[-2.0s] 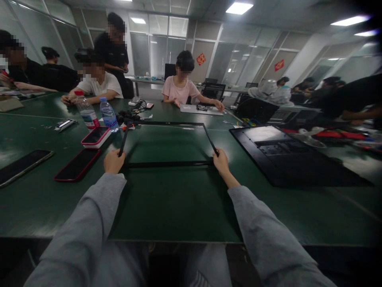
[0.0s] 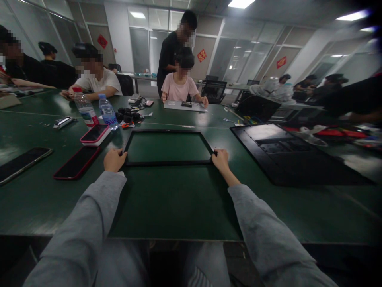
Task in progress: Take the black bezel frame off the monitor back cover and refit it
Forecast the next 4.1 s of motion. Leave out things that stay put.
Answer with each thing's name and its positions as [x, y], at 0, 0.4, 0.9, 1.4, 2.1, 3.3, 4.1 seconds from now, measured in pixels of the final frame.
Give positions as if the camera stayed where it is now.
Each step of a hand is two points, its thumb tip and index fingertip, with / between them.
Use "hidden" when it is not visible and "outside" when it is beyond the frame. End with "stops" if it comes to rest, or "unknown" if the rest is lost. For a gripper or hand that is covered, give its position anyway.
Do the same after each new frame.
black bezel frame: [169, 147] [169, 147] [170, 126] [171, 126] [172, 126] [171, 127] [171, 144]
left hand: [126, 152]/[124, 153] [126, 153]/[124, 152] [121, 142]/[115, 134] [123, 144]/[115, 136] [124, 145]/[115, 137] [124, 146]/[117, 135] [128, 151]/[126, 147]
right hand: [214, 154]/[212, 151] [214, 154]/[212, 150] [220, 147]/[221, 142] [221, 146]/[221, 143] [221, 146]/[222, 143] [218, 148]/[218, 144] [214, 149]/[216, 147]

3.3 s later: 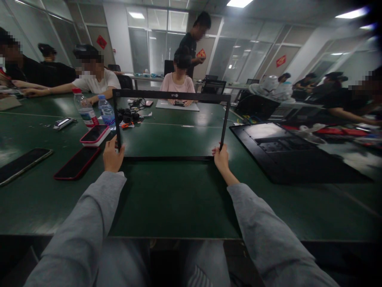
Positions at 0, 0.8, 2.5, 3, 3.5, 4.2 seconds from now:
black bezel frame: [170, 127] [170, 144] [169, 119] [168, 117] [168, 114] [168, 128]
black monitor back cover: [284, 152] [284, 152] [285, 152] [229, 145] [180, 139] [169, 138]
left hand: [124, 146]/[117, 135] [128, 152]/[126, 147] [138, 148]/[135, 148] [136, 147]/[134, 146] [134, 146]/[131, 144] [141, 152]/[136, 148]
right hand: [217, 148]/[217, 143] [214, 149]/[215, 146] [301, 168]/[332, 176] unknown

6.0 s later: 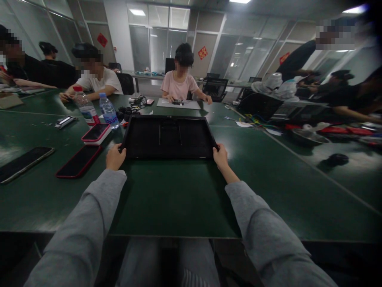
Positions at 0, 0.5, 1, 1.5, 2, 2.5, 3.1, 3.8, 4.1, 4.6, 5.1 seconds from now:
left hand: [125, 149]/[122, 145] [126, 147]/[122, 145] [126, 147]/[122, 146] [126, 147]/[122, 146] [125, 147]/[122, 146] [125, 147]/[122, 146] [125, 147]/[122, 146] [125, 147]/[122, 146] [125, 147]/[122, 145] [142, 152]/[136, 140] [144, 154]/[138, 143]
right hand: [214, 147]/[214, 144] [213, 147]/[214, 144] [214, 148]/[214, 144] [213, 148]/[214, 144] [213, 148]/[214, 144] [214, 145]/[214, 144] [214, 146]/[214, 144] [214, 146]/[213, 143] [214, 145]/[214, 142] [199, 148]/[205, 137] [194, 152]/[198, 140]

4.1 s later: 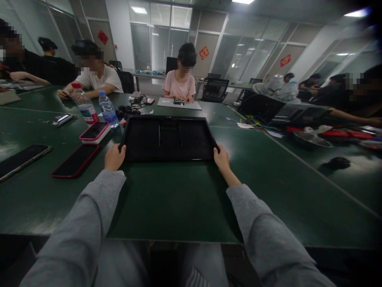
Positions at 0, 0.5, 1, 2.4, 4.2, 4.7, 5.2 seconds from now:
black bezel frame: [169, 139] [169, 139] [170, 138] [167, 139] hidden [295, 129] [215, 119]
black monitor back cover: [170, 140] [170, 139] [170, 139] [167, 140] hidden [292, 156] [292, 156]
left hand: [124, 146]/[121, 144] [142, 152]/[135, 140] [144, 154]/[138, 142] [120, 144]/[115, 140] [122, 146]/[119, 143] [122, 147]/[120, 142] [125, 143]/[119, 138]
right hand: [215, 146]/[215, 143] [200, 149]/[206, 137] [194, 152]/[199, 141] [209, 151]/[210, 143] unknown

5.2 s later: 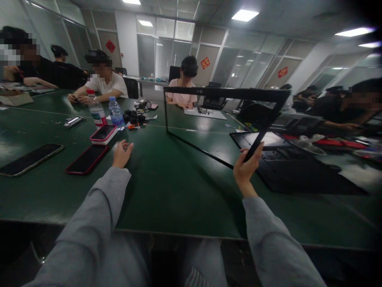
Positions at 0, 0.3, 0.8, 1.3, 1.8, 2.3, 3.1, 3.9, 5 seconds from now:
black bezel frame: [215, 125] [179, 130] [176, 131] [175, 131] [175, 131] [174, 129] [172, 147] [172, 149] [175, 124]
left hand: [132, 145]/[126, 140] [135, 143]/[128, 139] [132, 142]/[132, 148] [133, 142]/[133, 147] [132, 142]/[133, 147] [132, 142]/[131, 143] [131, 152]/[128, 150] [132, 152]/[128, 149] [130, 144]/[124, 137]
right hand: [244, 153]/[257, 142] [228, 150]/[235, 141] [219, 148]/[219, 148] [217, 150]/[217, 151] [217, 150]/[217, 150] [218, 151]/[217, 150] [214, 156]/[214, 155] unknown

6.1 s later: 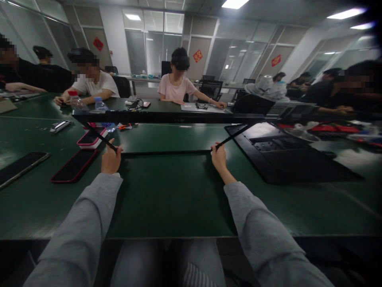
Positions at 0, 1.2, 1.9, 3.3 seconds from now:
black bezel frame: [168, 136] [166, 144] stops
left hand: [121, 147]/[114, 140] [123, 153]/[121, 152] [122, 153]/[120, 150] [128, 153]/[127, 151]

